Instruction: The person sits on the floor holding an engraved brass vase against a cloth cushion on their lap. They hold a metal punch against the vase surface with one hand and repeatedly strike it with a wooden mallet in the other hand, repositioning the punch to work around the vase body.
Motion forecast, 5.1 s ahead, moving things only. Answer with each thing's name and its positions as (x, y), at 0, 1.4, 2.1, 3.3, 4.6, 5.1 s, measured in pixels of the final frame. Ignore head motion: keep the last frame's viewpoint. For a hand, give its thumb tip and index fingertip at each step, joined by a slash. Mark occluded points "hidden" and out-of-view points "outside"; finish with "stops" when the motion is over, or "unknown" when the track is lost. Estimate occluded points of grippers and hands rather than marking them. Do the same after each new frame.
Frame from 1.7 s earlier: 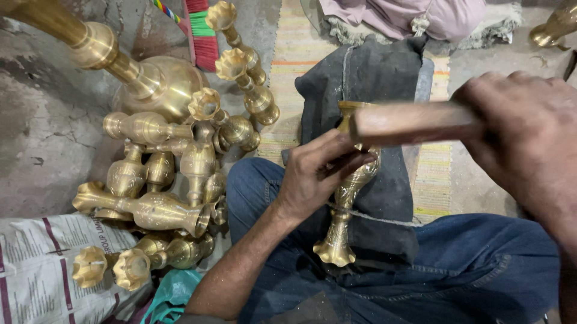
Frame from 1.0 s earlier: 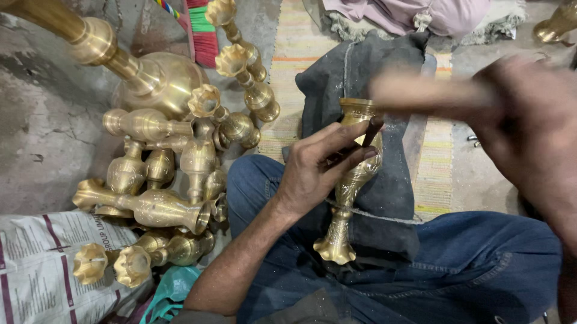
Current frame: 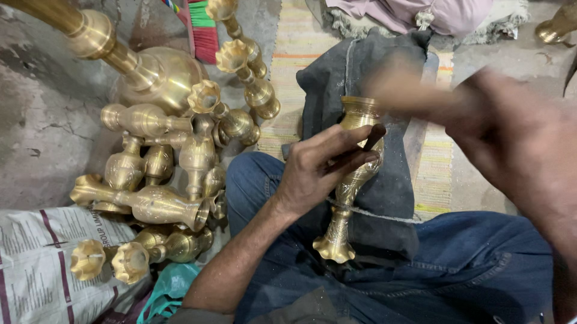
wooden mallet: (442, 102) (434, 122) (436, 143) (454, 160) (451, 147) (444, 146)
metal punch: (372, 139) hidden hidden hidden (376, 157) (383, 156)
left hand: (368, 162)/(372, 131) (359, 162)/(362, 145) (349, 174)/(341, 155) (366, 177)/(376, 153) (372, 172)/(386, 142) (371, 174)/(390, 147)
right hand: (453, 120)/(469, 96) (452, 123)/(462, 98) (444, 141)/(440, 114) (450, 146)/(468, 135) (458, 143)/(465, 133) (452, 136)/(462, 134)

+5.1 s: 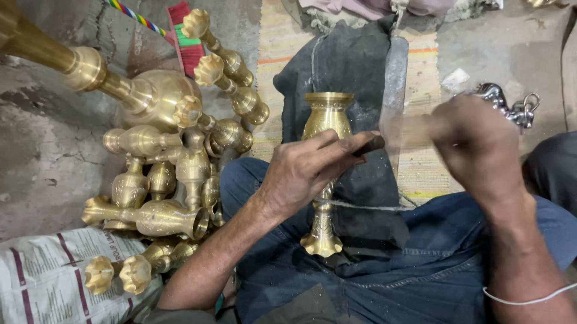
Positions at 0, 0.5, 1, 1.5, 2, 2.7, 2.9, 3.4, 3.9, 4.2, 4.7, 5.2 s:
wooden mallet: (433, 129) (510, 110) (466, 118) (428, 134) (436, 128) (452, 123) (438, 128) (425, 116) (424, 118) (433, 111) (409, 126) (434, 116)
metal punch: (366, 147) (369, 146) (360, 148) (355, 150) (360, 146) (364, 146) (359, 148) (354, 149) (349, 151) (346, 152) (348, 153) (350, 154)
left hand: (358, 166)/(371, 137) (357, 166)/(370, 133) (356, 169)/(366, 137) (354, 169)/(358, 144) (354, 166)/(363, 136) (355, 166)/(362, 137) (357, 167)/(365, 138) (344, 169)/(344, 142) (345, 169)/(345, 146) (341, 172)/(345, 144) (341, 169)/(342, 152) (340, 175)/(346, 147)
right hand: (439, 118)/(449, 115) (446, 112)/(459, 111) (444, 109)/(470, 105) (434, 130)/(442, 118) (437, 126)/(448, 114) (437, 127)/(450, 119) (438, 128)/(450, 113) (429, 116)/(433, 95) (422, 111)/(429, 105) (417, 115)/(421, 96) (425, 120)/(426, 100) (422, 109)/(427, 100)

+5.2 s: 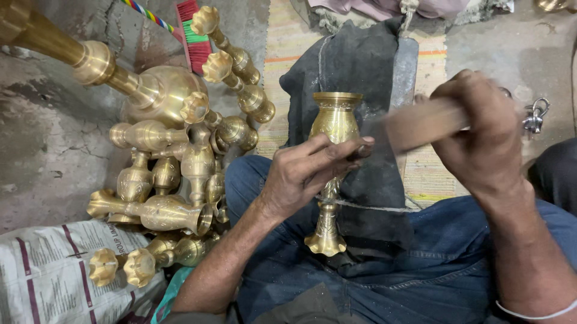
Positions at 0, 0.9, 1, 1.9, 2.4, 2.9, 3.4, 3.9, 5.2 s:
wooden mallet: (442, 118) (419, 132) (441, 129) (421, 122) (429, 117) (425, 119) (423, 114) (421, 124) (416, 135)
left hand: (345, 175)/(352, 147) (347, 170)/(357, 145) (348, 173)/(364, 144) (342, 163)/(338, 143) (349, 165)/(343, 142) (356, 164)/(349, 149) (355, 164)/(351, 144) (351, 166)/(347, 146) (335, 172)/(337, 153)
right hand: (430, 111)/(436, 102) (415, 113)/(431, 90) (425, 106)/(439, 99) (437, 118)/(429, 94) (457, 120)/(443, 85) (459, 118)/(449, 91) (446, 112)/(456, 92) (440, 130)/(447, 90) (433, 129)/(432, 108)

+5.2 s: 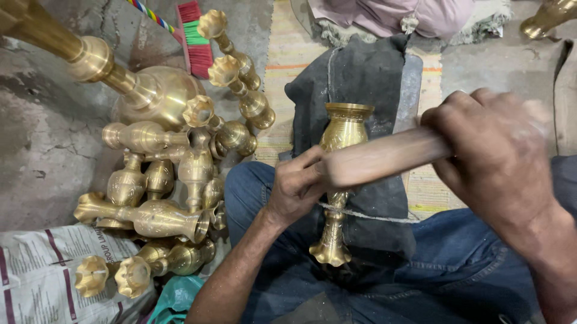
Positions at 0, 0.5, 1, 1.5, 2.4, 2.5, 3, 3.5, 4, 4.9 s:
wooden mallet: (419, 148) (364, 121) (374, 124) (374, 129) (424, 126) (452, 125) (433, 130) (431, 124) (429, 136) (431, 132)
metal punch: hidden (270, 141) (323, 141) (329, 140) (339, 153) (340, 154) (343, 155) (347, 155) hidden hidden
engraved brass vase: (339, 189) (341, 177) (341, 179) (342, 181) stops
left hand: (336, 181)/(340, 162) (276, 143)/(267, 123) (336, 154)/(328, 128) (343, 156)/(336, 129) (348, 168)/(342, 154) (351, 169)/(344, 148) (349, 170)/(341, 150) (350, 171)/(348, 147) (353, 170)/(351, 154) (354, 171)/(356, 143)
right hand: (436, 143)/(437, 122) (355, 175)/(365, 99) (359, 177)/(365, 100) (362, 182)/(367, 101) (446, 127)/(447, 97) (437, 130)/(446, 96) (443, 137)/(452, 111) (443, 137)/(450, 111) (440, 141)/(450, 113) (435, 138)/(446, 118)

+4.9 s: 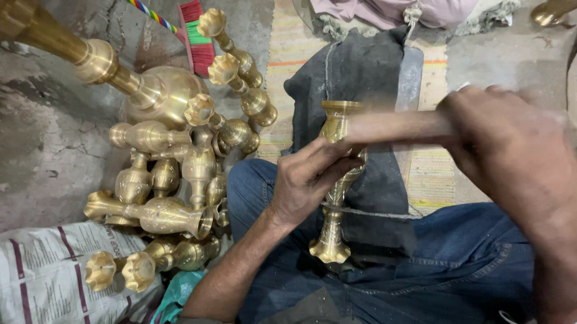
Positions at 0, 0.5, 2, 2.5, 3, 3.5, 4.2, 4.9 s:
wooden mallet: (433, 127) (437, 131) (464, 125) (442, 151) (419, 115) (391, 63) (373, 63) (360, 55)
metal punch: hidden hidden (330, 122) (376, 144) (309, 138) (329, 132) stops
left hand: (355, 168)/(355, 138) (356, 169)/(360, 149) (338, 143)/(341, 124) (360, 165)/(376, 141) (327, 144)/(314, 122) (347, 136)/(330, 128) (345, 134)/(326, 124) (342, 136)/(327, 123)
right hand: (436, 133)/(448, 112) (455, 134)/(462, 118) (439, 140)/(462, 126) (436, 167)/(455, 151) (425, 134)/(437, 111) (399, 75)/(390, 37) (404, 46)/(375, 15) (383, 61)/(358, 12)

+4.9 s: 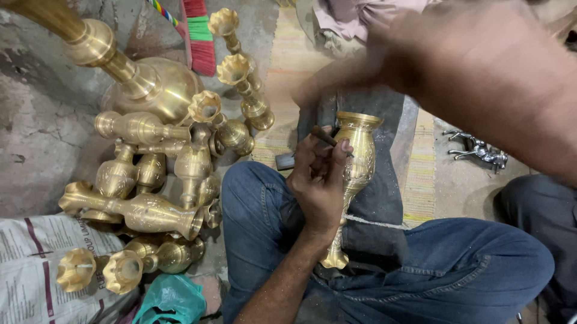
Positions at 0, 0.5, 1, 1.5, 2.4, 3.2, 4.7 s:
wooden mallet: (374, 72) (385, 91) (384, 91) (380, 88) (402, 107) (395, 89) (408, 121)
metal punch: (328, 140) (333, 143) (333, 142) (334, 142) (338, 149) (335, 145) (334, 156)
left hand: (342, 146)/(329, 133) (344, 145)/(331, 138) (347, 146)/(336, 138) (345, 149)/(333, 131) (347, 151)/(332, 133) (347, 154)/(334, 132) (342, 159)/(334, 145)
right hand: (394, 80)/(378, 33) (411, 89)/(394, 48) (427, 82)/(408, 50) (418, 95)/(419, 62) (425, 101)/(423, 65) (423, 105)/(421, 73) (420, 122)/(433, 90)

